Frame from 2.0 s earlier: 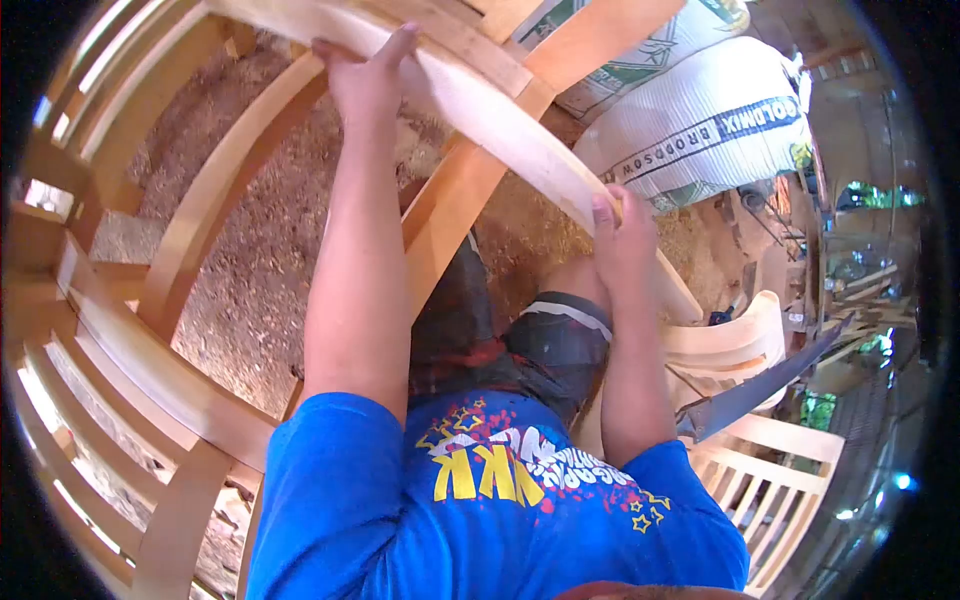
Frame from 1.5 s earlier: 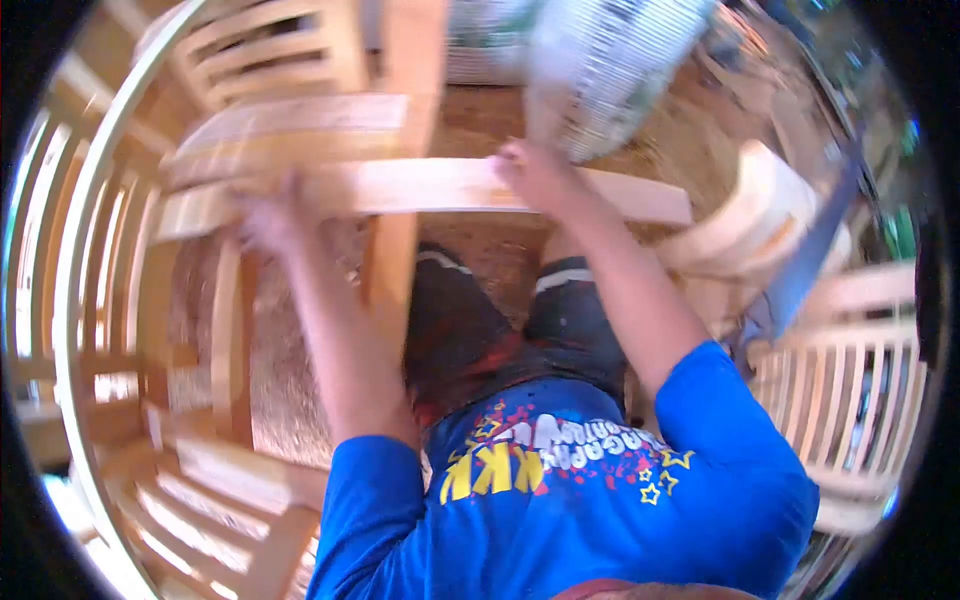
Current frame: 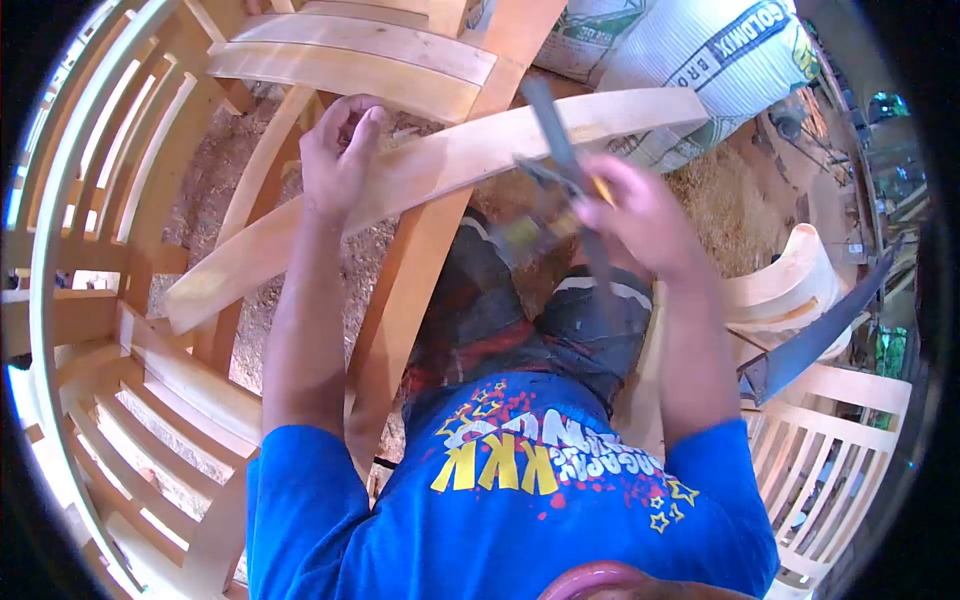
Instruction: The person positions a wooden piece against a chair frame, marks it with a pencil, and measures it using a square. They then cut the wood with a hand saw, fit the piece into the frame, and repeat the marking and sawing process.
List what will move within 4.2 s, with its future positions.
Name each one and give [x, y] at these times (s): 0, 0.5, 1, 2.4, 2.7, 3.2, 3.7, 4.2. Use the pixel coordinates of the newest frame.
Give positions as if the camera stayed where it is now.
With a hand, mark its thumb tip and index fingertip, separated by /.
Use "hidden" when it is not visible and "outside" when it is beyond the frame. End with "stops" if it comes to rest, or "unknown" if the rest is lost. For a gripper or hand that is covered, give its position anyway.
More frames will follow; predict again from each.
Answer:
long curved wooden slat: [438, 162] [437, 163] [447, 161] [447, 160] [445, 160] [457, 158] [451, 159] [486, 145]
yellow pencil: [603, 189] [504, 111] [518, 137] [506, 140] [497, 144] [515, 144] [497, 136] [521, 201]
metal combination square: [562, 180] [437, 134] stops
left hand: [379, 115]/[374, 106] [411, 145]/[405, 134] [411, 139]/[404, 126] [420, 146]/[415, 131] stops
right hand: [578, 211]/[568, 172] [477, 124]/[484, 97] [503, 135]/[493, 141] [489, 141]/[493, 147] [481, 146]/[488, 149] [503, 142]/[506, 153] [483, 138]/[487, 146] [516, 194]/[511, 193]

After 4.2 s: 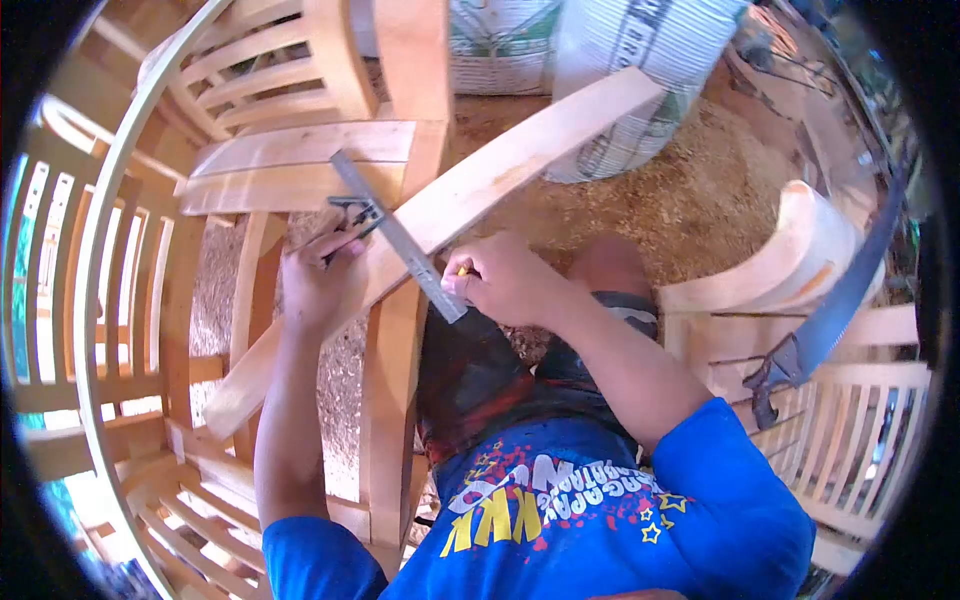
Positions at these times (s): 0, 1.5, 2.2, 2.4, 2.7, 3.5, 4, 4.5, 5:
long curved wooden slat: [423, 222] [468, 179] [474, 186] [479, 182] [458, 197] [396, 262] [420, 257] [427, 263] [432, 279]
yellow pencil: [462, 273] hidden hidden [724, 447] [732, 433] hidden hidden hidden hidden
metal combination square: [386, 225] [712, 407] [710, 413] [707, 425] stops
hand saw: [833, 315] [833, 315] [833, 315] [833, 315] [827, 329] [861, 314] [874, 227] [776, 99] [712, 178]
left hand: [359, 247]/[354, 231] [374, 247]/[357, 242] [381, 242]/[359, 241] [387, 247]/[370, 245] [384, 247]/[368, 245] [376, 265]/[352, 268] [383, 271]/[356, 283] [372, 268]/[359, 270] [388, 288]/[359, 288]
right hand: [450, 272]/[450, 269] [716, 440]/[728, 440] [709, 446]/[728, 436] [708, 452]/[723, 440] [755, 427]/[771, 412] [791, 420]/[814, 422] [885, 366]/[842, 365] [870, 273]/[823, 283] [863, 322]/[835, 325]

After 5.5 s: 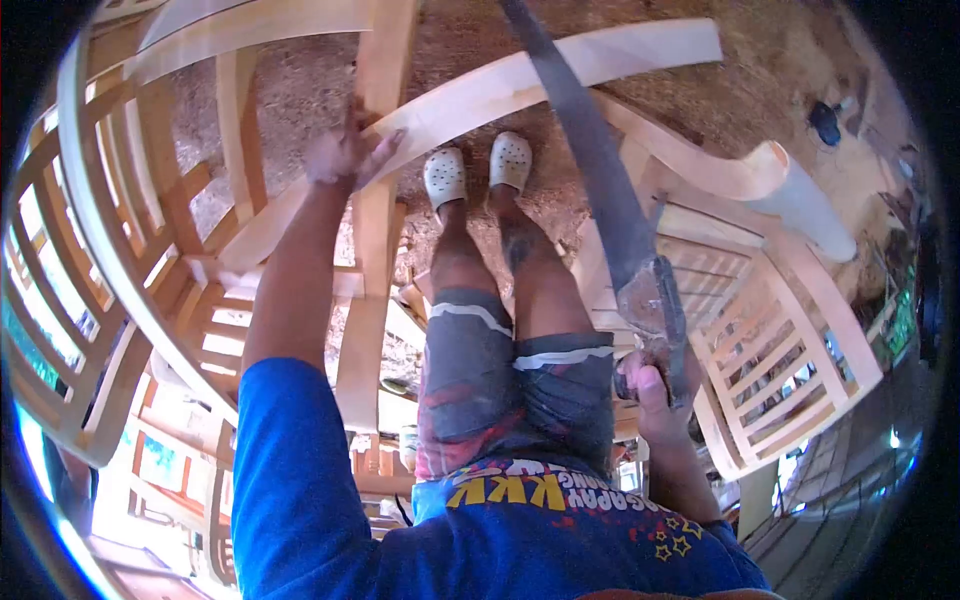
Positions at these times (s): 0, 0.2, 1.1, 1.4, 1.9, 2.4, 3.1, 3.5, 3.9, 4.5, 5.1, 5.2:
long curved wooden slat: [442, 112] [427, 128] [413, 157] [423, 169] [432, 176] [434, 174] [435, 173] [436, 173] [491, 138] [476, 150] [438, 174] [436, 175]
hand saw: [615, 210] [583, 250] [507, 337] [493, 344] [484, 350] [463, 352] [468, 359] [476, 369] [705, 528] [742, 526] [479, 355] [480, 363]
left hand: [396, 136]/[360, 96] [397, 156]/[354, 106] [397, 171]/[384, 135] [405, 188]/[391, 152] [410, 161]/[390, 150] [419, 151]/[357, 116] [425, 151]/[369, 94] [427, 149]/[371, 93] [389, 124]/[387, 97] [419, 142]/[386, 94] [428, 150]/[372, 94] [427, 149]/[371, 93]
right hand: [640, 374]/[643, 336] [604, 405]/[617, 362] [531, 458]/[557, 409] [521, 458]/[554, 405] [513, 457]/[549, 406] [498, 475]/[545, 413] [506, 480]/[547, 420] [514, 479]/[548, 427] [513, 459]/[546, 400] [521, 454]/[572, 387] [520, 461]/[560, 401] [522, 482]/[563, 422]

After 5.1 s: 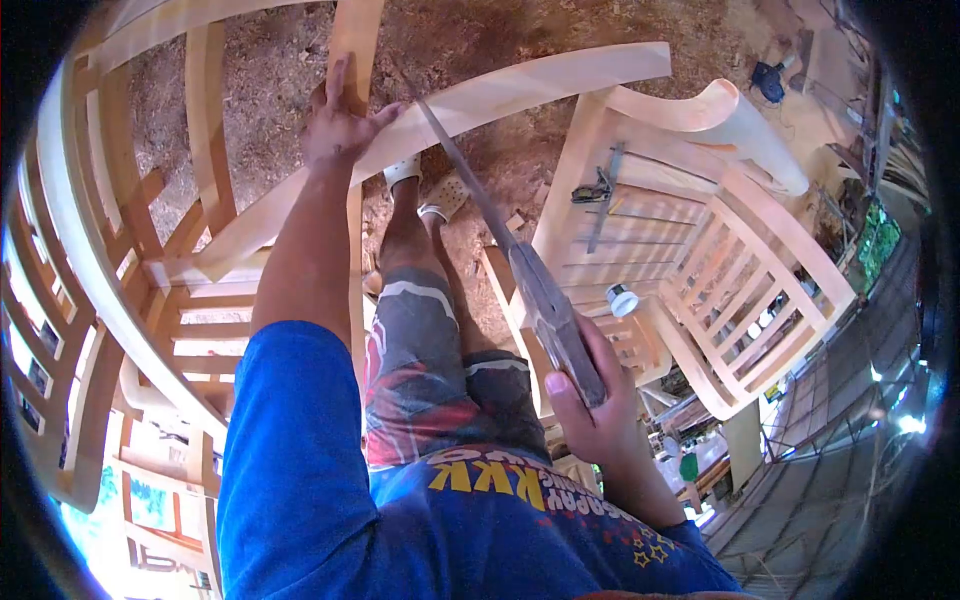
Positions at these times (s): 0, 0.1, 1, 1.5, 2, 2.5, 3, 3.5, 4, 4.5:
hand saw: [507, 243] [506, 259] [495, 263] [496, 260] [508, 258] [505, 247] [500, 248] [501, 247] [492, 244] [498, 259]
left hand: [399, 109]/[343, 59] [398, 108]/[343, 59] [399, 111]/[342, 60] [397, 108]/[342, 57] [388, 97]/[340, 60] [377, 96]/[342, 60] stops
right hand: [549, 380]/[573, 314] [554, 405]/[580, 337] [537, 405]/[566, 337] [531, 394]/[565, 324] [550, 388]/[573, 322] [542, 373]/[566, 307] [541, 372]/[563, 308] [536, 370]/[558, 304] [531, 374]/[558, 307] [542, 397]/[562, 331]

